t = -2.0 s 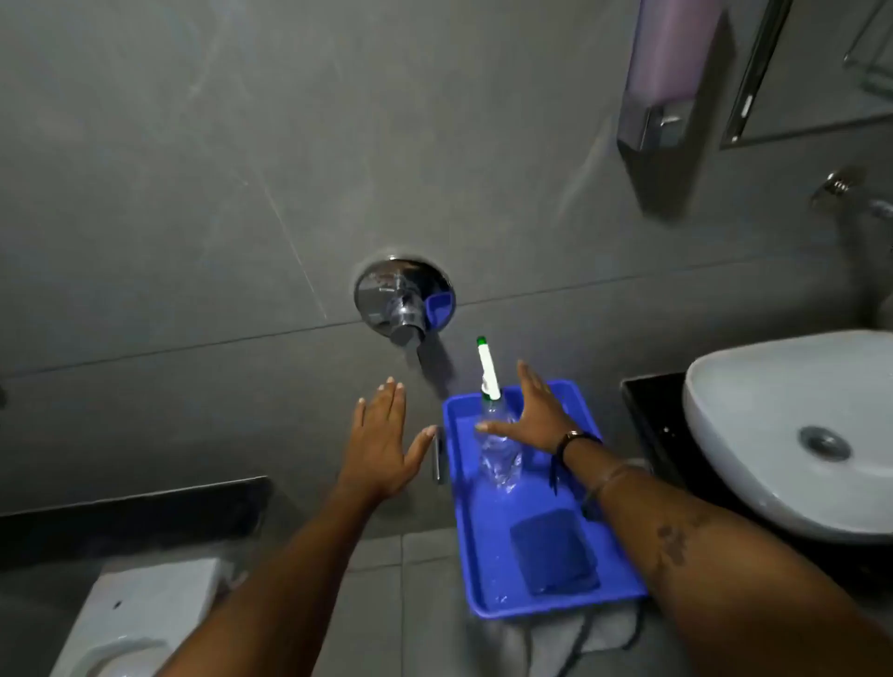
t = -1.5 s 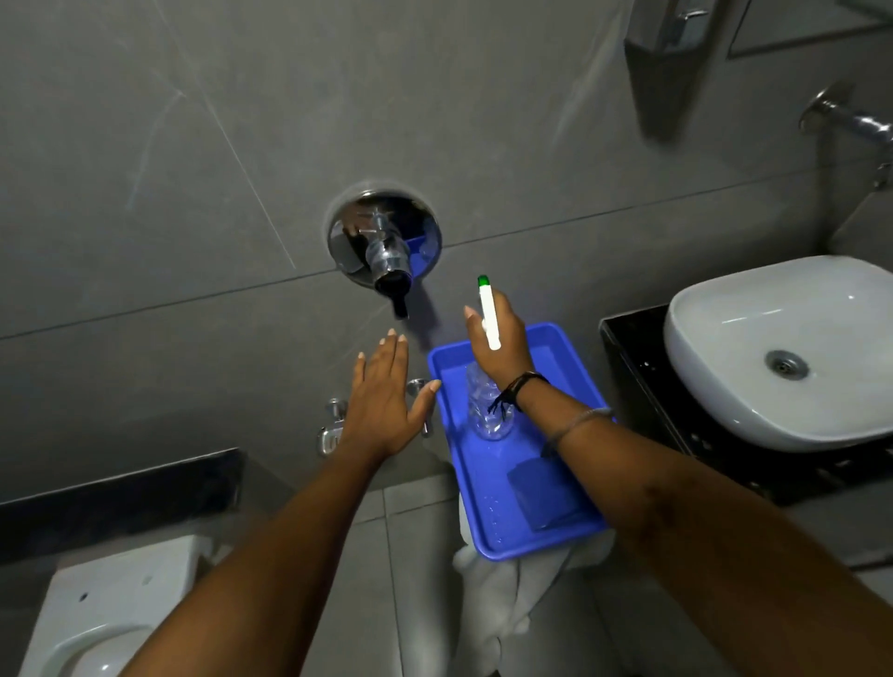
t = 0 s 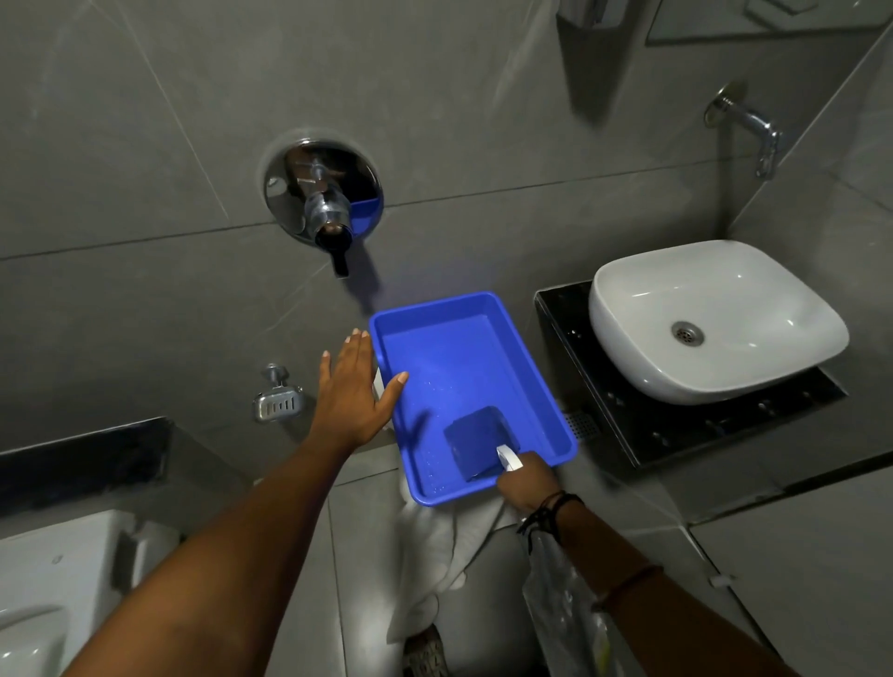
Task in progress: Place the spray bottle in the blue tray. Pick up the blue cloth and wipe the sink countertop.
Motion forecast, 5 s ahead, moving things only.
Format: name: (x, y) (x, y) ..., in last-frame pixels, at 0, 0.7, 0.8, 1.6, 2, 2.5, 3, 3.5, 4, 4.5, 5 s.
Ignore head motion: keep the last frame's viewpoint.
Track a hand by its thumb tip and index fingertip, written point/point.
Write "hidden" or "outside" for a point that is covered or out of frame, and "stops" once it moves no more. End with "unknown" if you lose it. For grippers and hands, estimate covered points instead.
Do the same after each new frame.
clear spray bottle with white and green trigger: (558, 579) (470, 339) (443, 311) (428, 310) stops
folded blue cloth: (480, 441) (480, 441) (480, 441) (480, 441) (477, 443) (496, 408) (570, 407) (612, 392) (649, 429) (646, 430) (610, 385)
left hand: (401, 374)/(365, 335) (389, 323)/(358, 279) (389, 325)/(358, 282) (427, 382)/(414, 377) (470, 442)/(461, 448) (492, 397)/(484, 403) (555, 395)/(563, 395) (606, 403)/(603, 396) (685, 459)/(650, 428) (668, 435)/(631, 405) (626, 385)/(601, 359)
right hand: (499, 466)/(508, 477) (446, 254)/(449, 251) (427, 241)/(433, 239) (443, 348)/(464, 330) (481, 433)/(501, 419) (505, 398)/(510, 398) (579, 401)/(573, 399) (650, 393)/(641, 385) (696, 370)/(685, 366) (683, 370)/(684, 351) (683, 372)/(691, 354)

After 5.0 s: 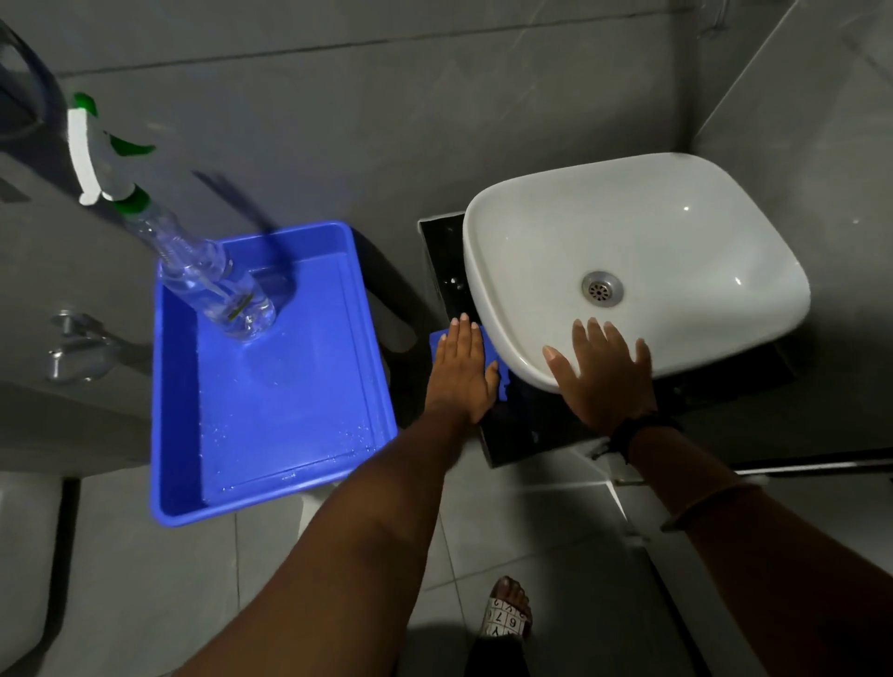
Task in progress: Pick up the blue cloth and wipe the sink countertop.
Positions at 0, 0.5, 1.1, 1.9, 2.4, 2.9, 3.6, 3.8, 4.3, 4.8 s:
folded blue cloth: (470, 362) (442, 284) (432, 249) (435, 237) (465, 320) (488, 404) (508, 427) (516, 429) (628, 419) (630, 424)
left hand: (494, 362)/(472, 323) (461, 290)/(451, 255) (456, 259)/(445, 227) (459, 243)/(453, 215) (487, 328)/(486, 293) (514, 420)/(506, 378) (510, 285)/(464, 253) (560, 287)/(485, 254) (562, 289)/(482, 253) (557, 290)/(478, 252)
right hand: (552, 355)/(580, 325) (549, 346)/(587, 325) (555, 337)/(594, 336) (558, 336)/(591, 333) (594, 379)/(627, 374) (566, 354)/(597, 331) (458, 447)/(487, 412) (439, 441)/(471, 399) (577, 421)/(594, 396) (686, 377)/(708, 353)

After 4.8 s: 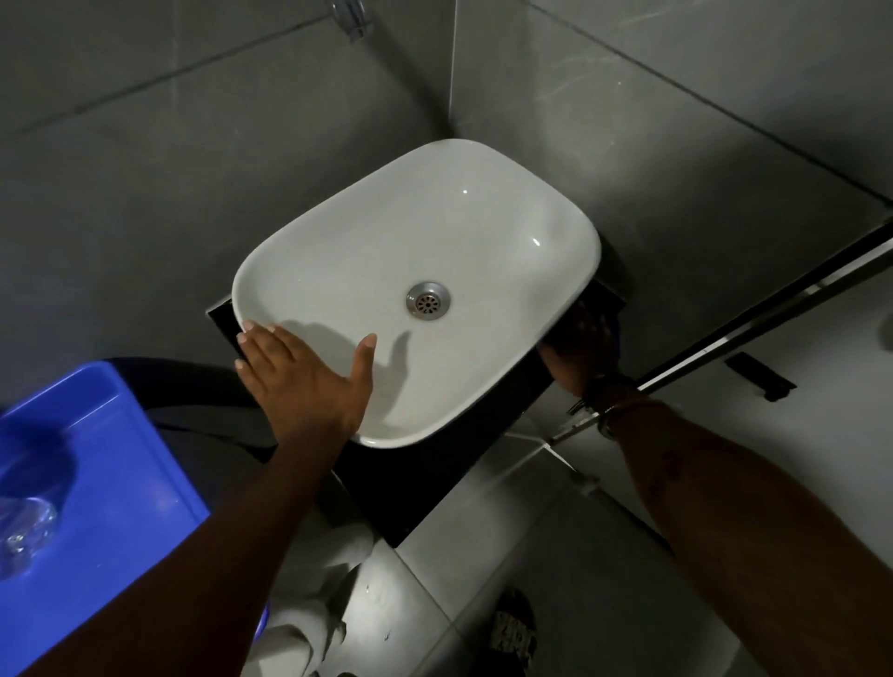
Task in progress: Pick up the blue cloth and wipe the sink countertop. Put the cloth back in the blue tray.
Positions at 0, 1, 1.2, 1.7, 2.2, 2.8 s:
folded blue cloth: (503, 429) (507, 440) (453, 487) (434, 493) (158, 657) outside
left hand: (364, 338)/(263, 333) (371, 339)/(270, 331) (370, 339)/(271, 331) (328, 481)/(278, 444) (141, 647)/(180, 619) outside
right hand: (540, 347)/(550, 314) (444, 431)/(477, 409) (384, 482)/(422, 462) (393, 524)/(428, 474) (150, 629)/(135, 618) (114, 670)/(132, 651)

